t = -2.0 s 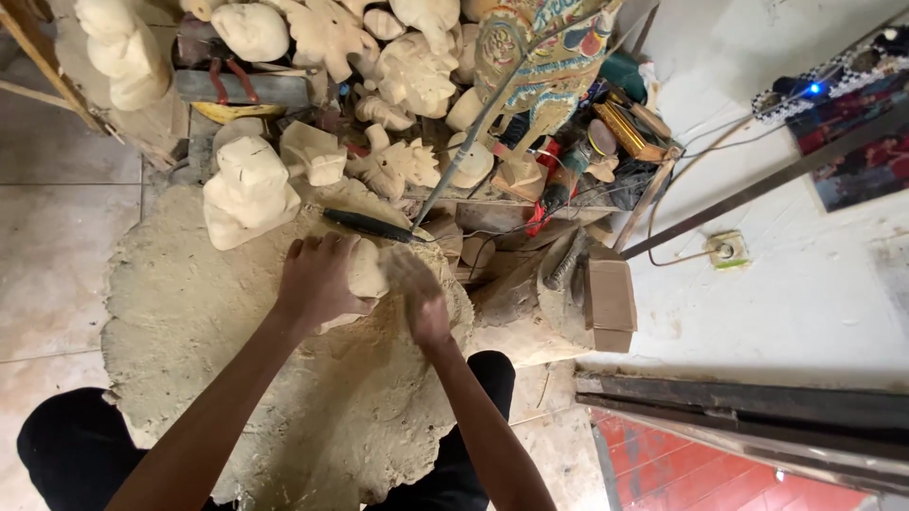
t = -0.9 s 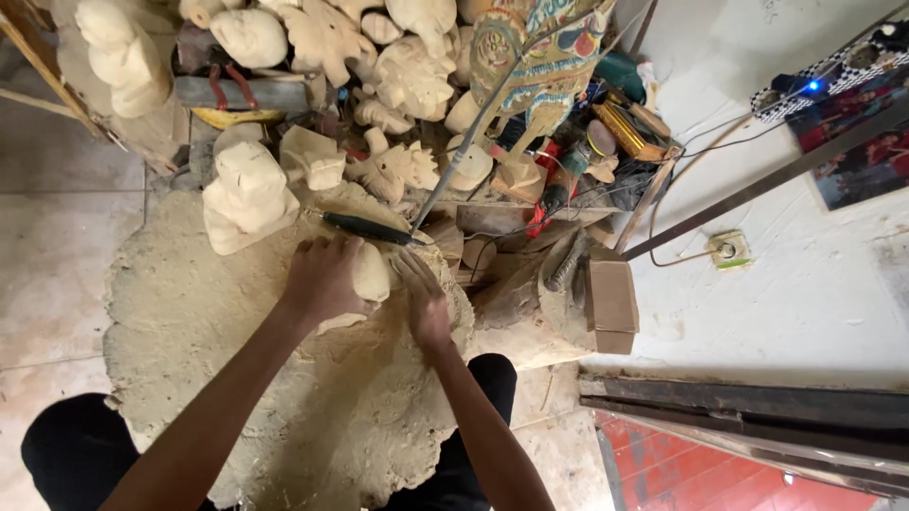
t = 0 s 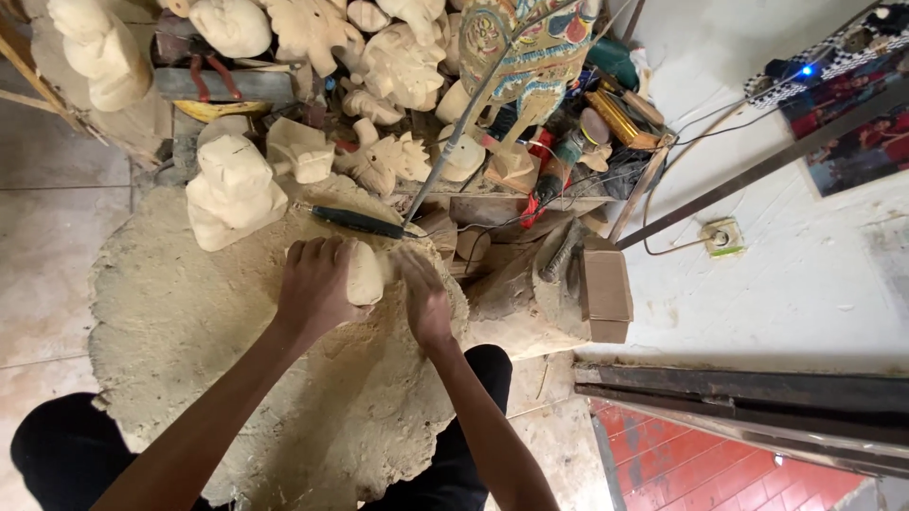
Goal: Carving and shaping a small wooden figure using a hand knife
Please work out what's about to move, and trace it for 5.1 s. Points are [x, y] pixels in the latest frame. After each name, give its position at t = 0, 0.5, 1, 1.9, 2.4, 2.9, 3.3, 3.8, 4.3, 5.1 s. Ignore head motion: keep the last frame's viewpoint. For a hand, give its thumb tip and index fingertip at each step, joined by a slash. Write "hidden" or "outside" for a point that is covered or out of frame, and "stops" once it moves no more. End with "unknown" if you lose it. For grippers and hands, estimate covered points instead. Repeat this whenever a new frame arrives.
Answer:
small pale wooden figure: [361, 280] [359, 277] [363, 261] [350, 266] [355, 264] [359, 264] [364, 262] [345, 269] [356, 269] [355, 269]
small piece of sandpaper: [396, 264] [393, 263] [403, 233] hidden hidden hidden hidden hidden hidden hidden
left hand: [362, 305]/[351, 244] [360, 302]/[346, 239] [379, 304]/[352, 217] [376, 278]/[355, 250] [377, 280]/[356, 246] [386, 277]/[355, 245] [385, 293]/[356, 238] [378, 296]/[362, 229] [381, 285]/[356, 237] [383, 298]/[359, 246]
right hand: [402, 271]/[392, 259] [425, 266]/[417, 251] [409, 251]/[401, 224] [365, 258]/[355, 245] [377, 255]/[365, 243] [379, 250]/[368, 236] [404, 247]/[392, 231] [363, 263]/[356, 247] [361, 273]/[353, 260] [372, 267]/[360, 256]

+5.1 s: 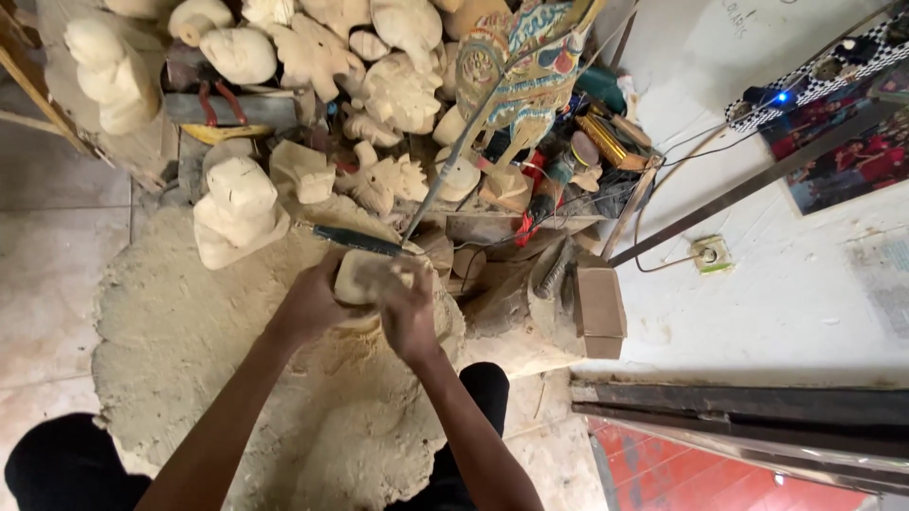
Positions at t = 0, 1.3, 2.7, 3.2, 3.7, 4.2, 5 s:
small pale wooden figure: [355, 284] [356, 284] [350, 283] [354, 284] [360, 299] [374, 308] [364, 299]
left hand: [382, 312]/[360, 261] [383, 309]/[356, 258] [374, 316]/[368, 251] [381, 309]/[361, 271] [388, 318]/[368, 279] [389, 329]/[367, 288] [379, 329]/[369, 263]
right hand: [373, 282]/[360, 271] [375, 284]/[369, 276] [361, 300]/[360, 272] [361, 283]/[358, 268] [355, 280]/[349, 272] [382, 288]/[368, 280] [433, 256]/[415, 249]

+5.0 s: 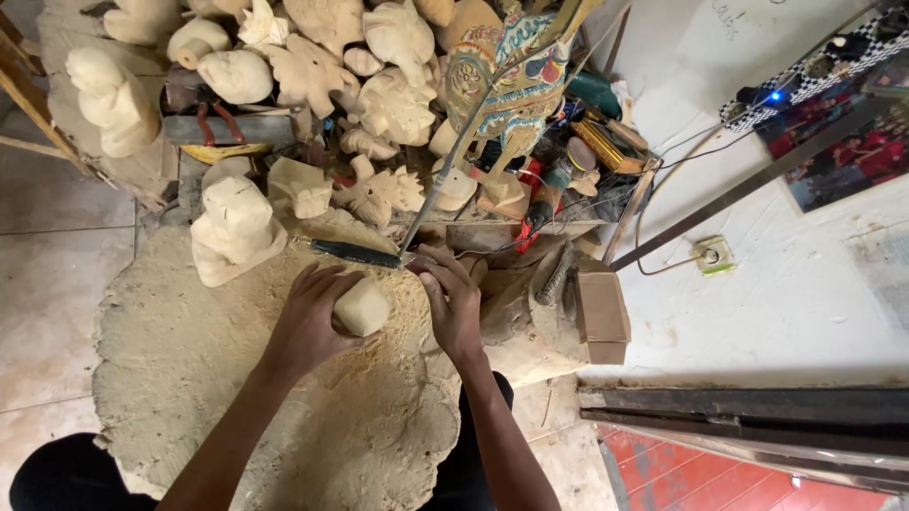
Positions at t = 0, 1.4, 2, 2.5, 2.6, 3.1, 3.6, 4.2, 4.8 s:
small pale wooden figure: [361, 309] [366, 286] [346, 288] [333, 295] [336, 290] [349, 279] stops
small piece of sandpaper: [423, 273] [386, 284] [382, 307] [374, 316] stops
black rotary carving tool: [354, 253] [354, 253] [354, 253] [351, 249] [351, 247] [400, 275] [406, 298] [400, 299] [389, 303]
left hand: [377, 339]/[365, 274] [379, 296]/[357, 263] [362, 294]/[330, 268] [358, 303]/[318, 275] [359, 301]/[321, 272] [361, 293]/[336, 245] [358, 295]/[333, 243] stops
right hand: [427, 265]/[409, 258] [389, 301]/[382, 286] [380, 319]/[380, 308] [375, 263]/[371, 249] [376, 267]/[371, 251] [407, 302]/[416, 268] [402, 314]/[410, 293] [395, 309]/[400, 290] [383, 310]/[387, 293]

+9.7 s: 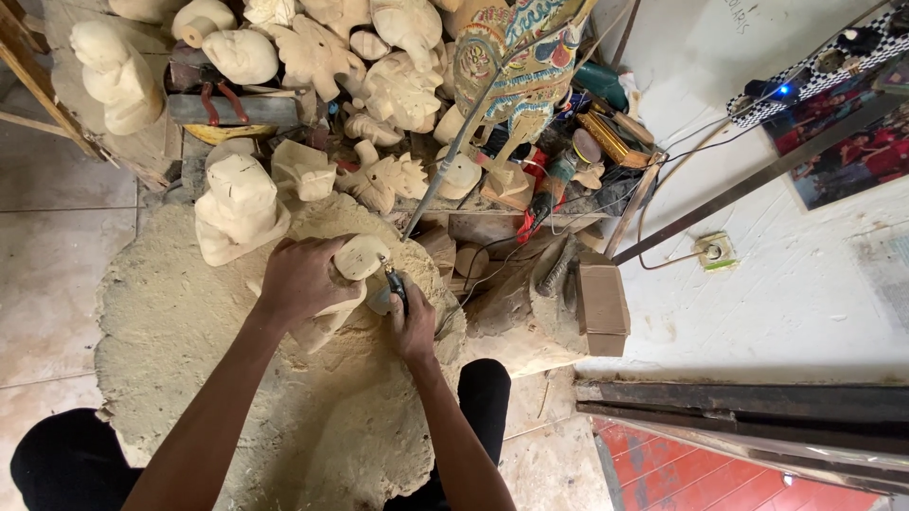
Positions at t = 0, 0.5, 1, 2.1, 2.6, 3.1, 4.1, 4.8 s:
black rotary carving tool: [396, 287] [393, 287] [397, 283] [405, 280] [404, 269] [398, 273] [388, 268] [388, 267]
right hand: [392, 294]/[394, 276] [391, 294]/[392, 279] [395, 292]/[399, 271] [397, 286]/[401, 272] [401, 273]/[402, 259] [399, 273]/[392, 264] [392, 269]/[384, 261] [389, 270]/[381, 264]

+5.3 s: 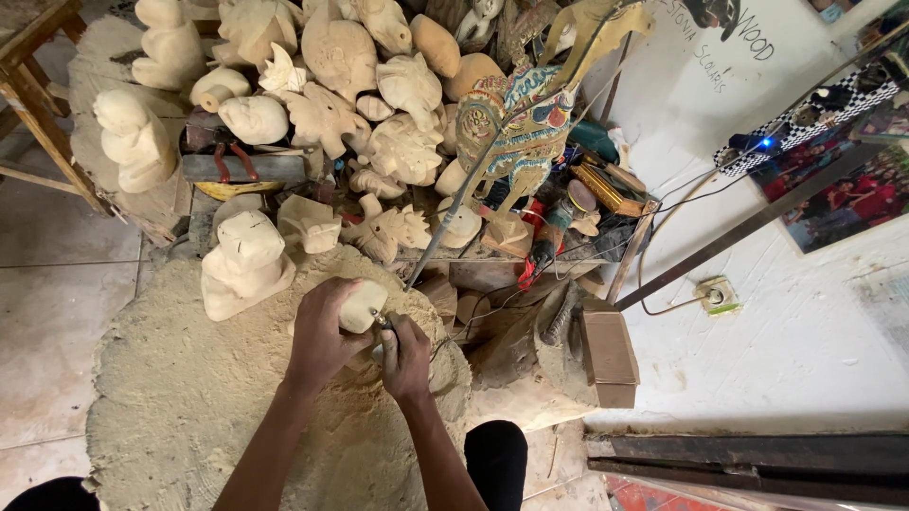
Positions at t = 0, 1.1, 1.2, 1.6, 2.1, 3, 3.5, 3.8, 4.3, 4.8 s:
left hand: [365, 329]/[359, 282] [363, 341]/[357, 287] [359, 338]/[355, 288] [349, 308]/[356, 271] stops
right hand: [389, 330]/[379, 322] [391, 333]/[376, 323] [387, 334]/[375, 322] [393, 326]/[386, 318] [398, 312]/[398, 302] [395, 317]/[395, 306] [391, 326]/[391, 312] [389, 333]/[388, 319] [393, 324]/[392, 309] [396, 314]/[396, 304]

